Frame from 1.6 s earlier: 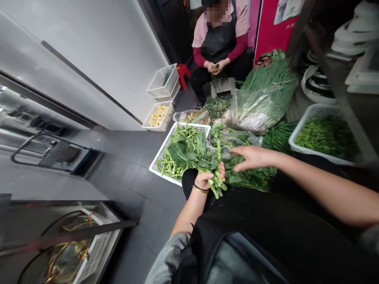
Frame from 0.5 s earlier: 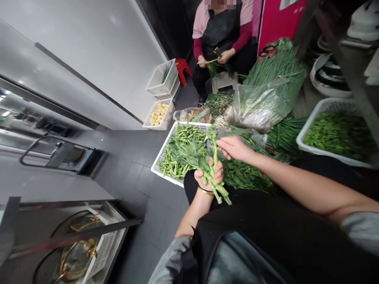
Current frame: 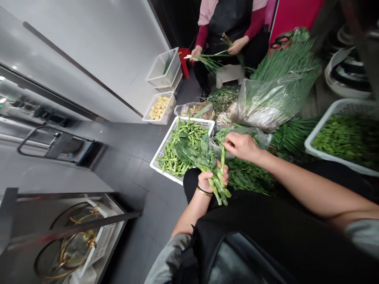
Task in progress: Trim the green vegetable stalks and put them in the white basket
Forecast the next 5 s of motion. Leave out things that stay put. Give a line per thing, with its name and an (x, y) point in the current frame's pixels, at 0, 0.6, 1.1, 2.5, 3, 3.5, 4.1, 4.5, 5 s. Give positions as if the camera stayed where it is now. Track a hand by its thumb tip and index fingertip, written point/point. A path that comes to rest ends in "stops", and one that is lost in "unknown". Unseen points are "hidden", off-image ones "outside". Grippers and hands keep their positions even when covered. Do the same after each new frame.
bunch of leafy green stalks: (208, 164) (160, 149) (193, 151) (199, 160) (206, 169) (205, 170) (199, 169) (145, 156) (200, 163)
left hand: (212, 173)/(219, 168) (172, 151)/(172, 149) (208, 160)/(208, 161) (211, 169)/(214, 165) (227, 176)/(223, 171) (219, 177)/(218, 170) (207, 171)/(209, 169) (170, 151)/(167, 151) (216, 163)/(216, 163)
right hand: (220, 146)/(225, 148) (257, 162)/(264, 162) unknown

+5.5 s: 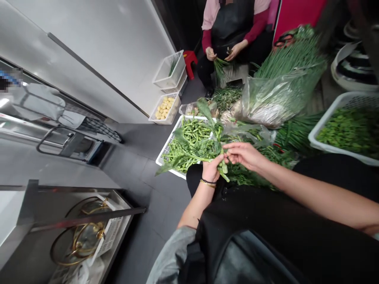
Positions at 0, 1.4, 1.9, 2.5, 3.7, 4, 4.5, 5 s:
bunch of leafy green stalks: (207, 151) (213, 157) (213, 159) (212, 159) (214, 150) (215, 153) (210, 157) (215, 160)
left hand: (226, 156)/(227, 157) (222, 158)/(223, 160) (228, 164)/(232, 165) (221, 158)/(226, 160) (231, 154)/(233, 153) (228, 154)/(230, 156) (223, 156)/(222, 157) (229, 156)/(227, 154)
right hand: (229, 148)/(227, 146) (232, 159)/(235, 162) (227, 142)/(232, 147) (232, 150)/(238, 155) (226, 152)/(233, 152) (230, 142)/(235, 148) (240, 164)/(235, 156) (226, 141)/(239, 147)

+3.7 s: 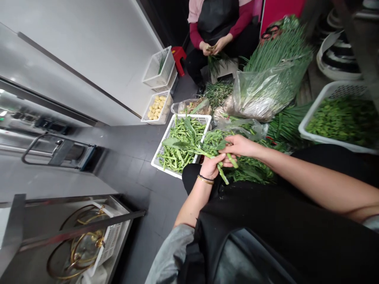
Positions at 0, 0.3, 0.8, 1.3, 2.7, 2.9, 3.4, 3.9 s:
bunch of leafy green stalks: (207, 150) (208, 153) (203, 157) (208, 160) (204, 160) (208, 157) (156, 141) (205, 152)
left hand: (224, 153)/(226, 151) (221, 153)/(223, 154) (216, 156)/(215, 156) (222, 156)/(220, 153) (218, 158)/(219, 155) (221, 157)/(219, 153) (178, 140)/(176, 142) (217, 151)/(220, 150)
right hand: (219, 151)/(226, 150) (222, 141)/(227, 146) (233, 163)/(228, 154) (218, 140)/(232, 146) (232, 161)/(226, 157) (226, 131)/(231, 136) unknown

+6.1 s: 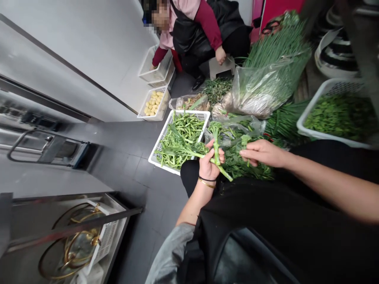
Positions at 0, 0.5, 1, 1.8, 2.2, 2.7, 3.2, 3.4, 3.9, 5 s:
bunch of leafy green stalks: (204, 154) (208, 152) (208, 145) (161, 132) (201, 142) (195, 143) (193, 146) (195, 145) (155, 139) (170, 130)
left hand: (213, 148)/(215, 146) (219, 146)/(219, 150) (231, 149)/(228, 153) (178, 141)/(177, 138) (215, 146)/(219, 144) (209, 142)/(214, 145) (211, 142)/(214, 143) (216, 145)/(215, 147) (173, 144)/(174, 145) (174, 140)/(174, 138)
right hand: (238, 155)/(244, 164) (222, 144)/(226, 148) unknown

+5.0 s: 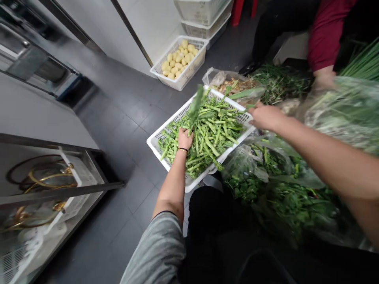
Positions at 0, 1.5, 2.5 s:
bunch of leafy green stalks: (192, 117) (219, 153) (296, 240)
left hand: (191, 135)/(193, 130) (243, 193)/(236, 191) (323, 256)/(285, 230)

